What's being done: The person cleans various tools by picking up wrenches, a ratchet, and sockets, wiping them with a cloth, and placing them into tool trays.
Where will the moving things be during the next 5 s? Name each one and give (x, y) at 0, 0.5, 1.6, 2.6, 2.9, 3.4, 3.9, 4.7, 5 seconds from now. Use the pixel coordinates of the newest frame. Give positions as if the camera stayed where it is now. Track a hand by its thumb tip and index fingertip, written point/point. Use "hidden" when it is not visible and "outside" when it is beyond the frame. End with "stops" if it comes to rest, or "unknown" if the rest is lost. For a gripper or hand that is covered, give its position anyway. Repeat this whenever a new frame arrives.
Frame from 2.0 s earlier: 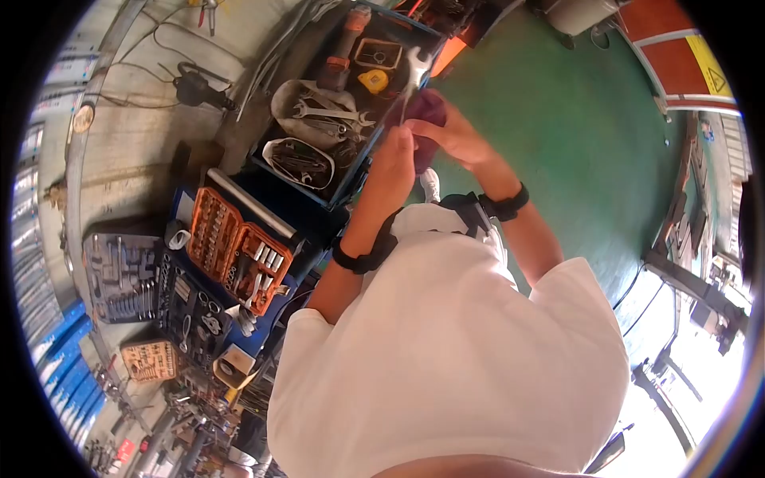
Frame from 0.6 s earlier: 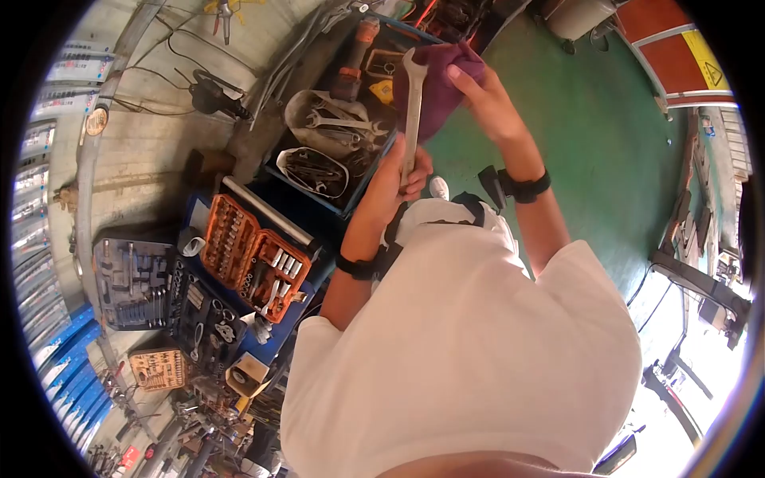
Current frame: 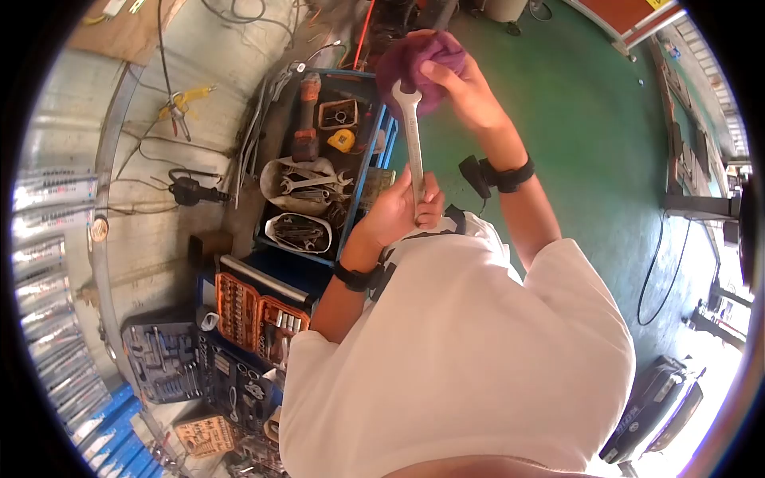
purple cloth: (417, 66) (491, 86) (506, 118) (543, 138) (508, 155) (476, 141) (433, 112) (401, 168) (424, 193)
large silver combination wrench: (414, 146) (454, 145) (458, 138) (500, 164) (489, 174) (453, 136) (431, 135) (372, 156) (381, 186)
left hand: (405, 160)/(425, 199) (440, 157)/(443, 198) (445, 167)/(435, 186) (477, 189)/(466, 201) (471, 196)/(460, 208) (434, 169)/(439, 204) (402, 161)/(433, 184) (372, 161)/(368, 156) (366, 172)/(363, 168)
right hand: (419, 68)/(410, 41) (472, 99)/(480, 60) (536, 111)/(509, 90) (572, 149)/(544, 106) (529, 184)/(494, 124) (451, 162)/(460, 116) (428, 100)/(431, 83) (391, 191)/(388, 154) (413, 213)/(405, 182)

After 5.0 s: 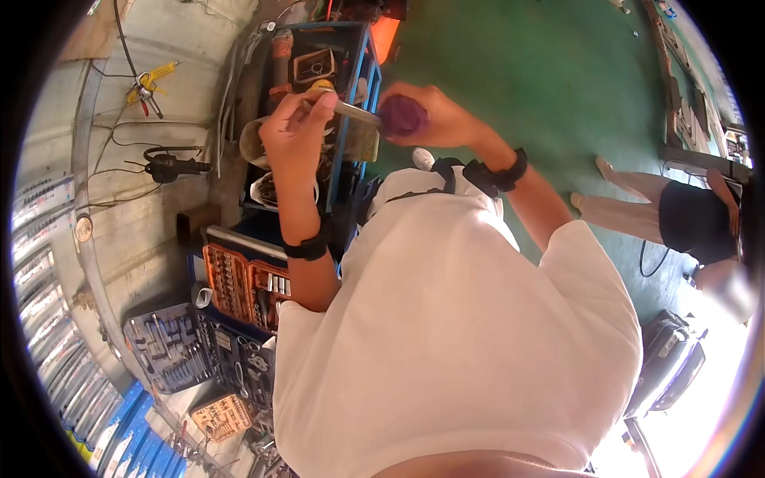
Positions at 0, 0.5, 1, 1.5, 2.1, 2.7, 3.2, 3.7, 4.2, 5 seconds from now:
purple cloth: (403, 117) (406, 113) (386, 91) (373, 91) (377, 108) (373, 111) (389, 112) (373, 106) (380, 76) (329, 115)
large silver combination wrench: (350, 111) (335, 109) (338, 87) (325, 84) (331, 122) (302, 121) (316, 112) (302, 74) (325, 97) (323, 154)
left hand: (331, 97)/(328, 95) (311, 91)/(308, 87) (327, 85)/(325, 75) (312, 81)/(319, 73) (290, 99)/(295, 123) (261, 91)/(283, 130) (333, 88)/(330, 130) (313, 79)/(335, 89) (325, 111)/(328, 138) (324, 172)/(327, 181)
right hand: (392, 141)/(379, 107) (393, 141)/(382, 105) (371, 113)/(362, 72) (364, 117)/(352, 75) (377, 134)/(357, 89) (376, 128)/(354, 90) (379, 137)/(362, 100) (365, 128)/(360, 79) (388, 74)/(379, 44) (316, 118)/(316, 88)

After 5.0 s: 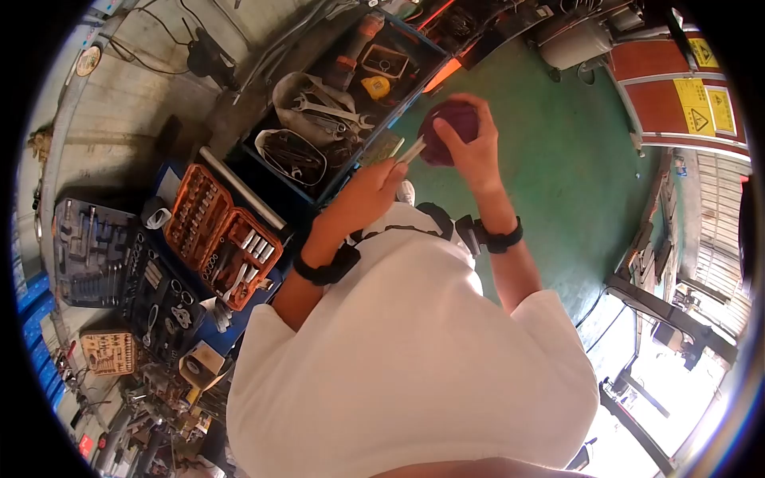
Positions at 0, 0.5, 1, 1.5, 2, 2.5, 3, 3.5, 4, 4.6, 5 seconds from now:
purple cloth: (449, 129) (421, 139) (410, 156) (421, 108) (419, 100) (382, 122) (434, 75) (377, 150) (371, 173) (379, 170) (383, 167)
large silver combination wrench: (409, 153) (364, 173) (352, 187) (383, 150) (374, 156) (355, 179) (339, 156) (387, 143) (338, 189) (339, 193) (354, 187)
left hand: (403, 169)/(393, 177) (344, 172)/(365, 186) (340, 201)/(339, 197) (372, 167)/(375, 154) (376, 188)/(360, 165) (356, 208)/(352, 222) (346, 184)/(348, 199) (411, 192)/(412, 199) (353, 190)/(336, 178) (349, 193)/(337, 182) (368, 190)/(355, 177)
right hand: (438, 123)/(454, 100) (418, 125)/(438, 105) (404, 175)/(405, 142) (429, 99)/(436, 75) (407, 95)/(426, 74) (373, 137)/(371, 102) (463, 58)/(446, 34) (391, 142)/(369, 102) (369, 189)/(351, 166) (375, 193)/(360, 169) (379, 192)/(370, 160)

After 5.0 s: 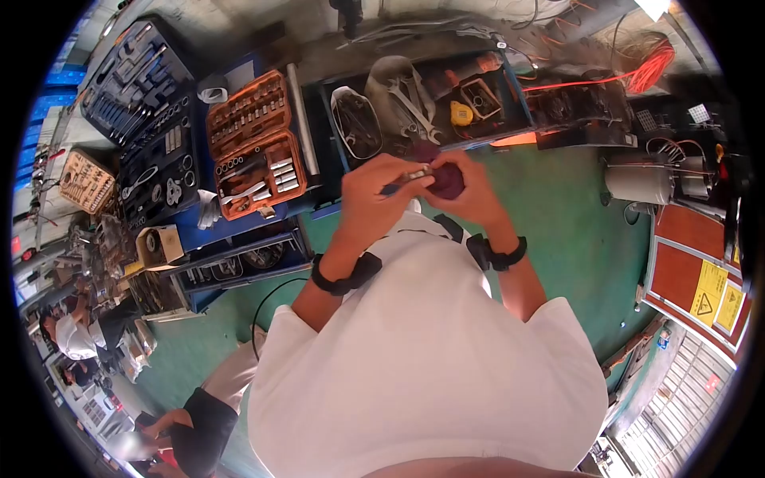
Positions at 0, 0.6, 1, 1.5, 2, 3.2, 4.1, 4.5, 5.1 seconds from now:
purple cloth: (443, 177) (440, 176) (438, 170) (409, 178) (435, 188) (498, 215) (412, 201) (392, 151) (375, 159)
large silver combination wrench: (414, 176) (413, 175) (407, 182) (395, 241) (359, 193) (434, 210) (330, 198) (296, 169) (295, 159)
left hand: (426, 184)/(423, 167) (423, 185)/(420, 165) (418, 188)/(416, 166) (411, 253)/(416, 228) (300, 180)/(296, 176) (467, 219)/(462, 213) (367, 205)/(361, 196) (315, 169)/(314, 159) (310, 156)/(317, 146)
right hand: (427, 194)/(437, 164) (421, 188)/(432, 160) (412, 191)/(424, 156) (407, 206)/(404, 172) (424, 205)/(428, 175) (483, 238)/(488, 205) (400, 229)/(402, 201) (364, 177)/(394, 149) (361, 213)/(349, 206)

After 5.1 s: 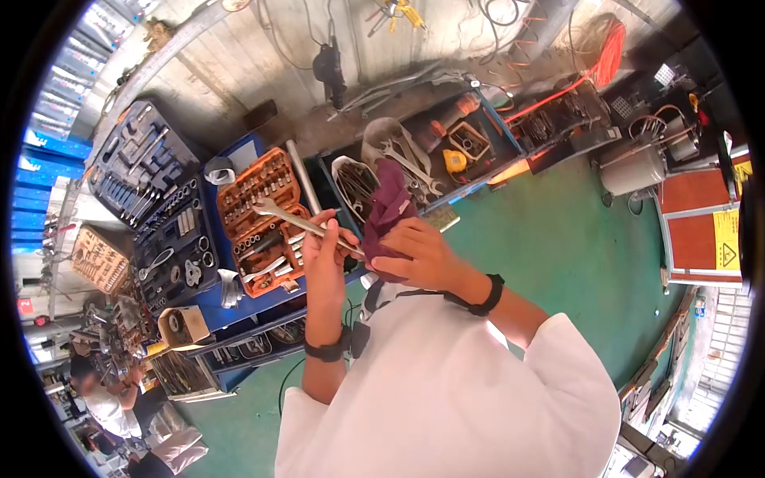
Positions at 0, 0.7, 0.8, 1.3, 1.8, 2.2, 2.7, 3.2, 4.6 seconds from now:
purple cloth: (390, 215) (444, 245) (452, 240) (467, 246) (487, 214) (483, 235) (463, 237) (418, 281) (375, 195)
large silver combination wrench: (314, 228) (369, 245) (377, 249) (438, 279) (411, 242) (412, 256) (388, 247) (392, 250) (358, 245)
left hand: (329, 223)/(333, 213) (406, 242)/(394, 225) (418, 249)/(409, 233) (466, 261)/(467, 250) (441, 232)/(433, 228) (444, 254)/(441, 250) (426, 246)/(423, 240) (412, 269)/(405, 258) (368, 257)/(369, 258)
right hand: (386, 268)/(375, 262) (439, 258)/(433, 228) (450, 248)/(442, 224) (463, 264)/(457, 241) (476, 236)/(483, 203) (475, 258)/(472, 232) (450, 257)/(452, 232) (409, 295)/(409, 272) (377, 199)/(370, 189)

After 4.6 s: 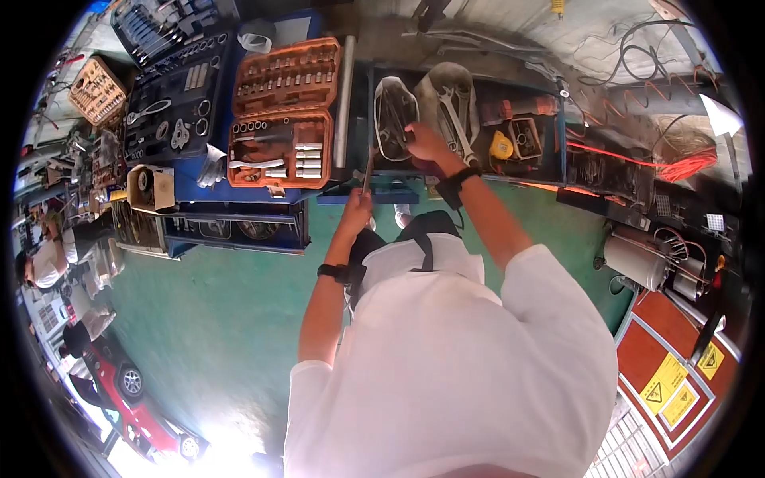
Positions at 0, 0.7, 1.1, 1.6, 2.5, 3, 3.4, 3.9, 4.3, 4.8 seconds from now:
purple cloth: (410, 135) hidden hidden hidden (430, 218) (422, 257) (391, 280) (370, 314) (386, 325) (394, 342)
large silver combination wrench: (366, 177) (387, 137) (388, 131) (395, 124) (395, 120) (395, 120) hidden hidden hidden hidden
ratchet with black handle: hidden hidden (412, 117) (446, 109) (383, 172) (367, 257) (382, 283) (376, 302) (374, 318) (374, 320)
left hand: (370, 194)/(369, 194) (390, 156)/(382, 151) (393, 154)/(385, 142) (399, 153)/(397, 137) (422, 186)/(427, 173) (397, 284)/(389, 263) (396, 315)/(381, 294) (390, 325)/(376, 308) (389, 330)/(384, 334) (374, 329)/(361, 328)
right hand: (409, 141)/(408, 126) (416, 115)/(409, 106) (426, 119)/(423, 112) (454, 117)/(460, 107) (429, 183)/(419, 182) (453, 224)/(423, 222) (413, 249)/(386, 253) (369, 324)/(366, 280) (378, 336)/(382, 297) (397, 351)/(384, 321)

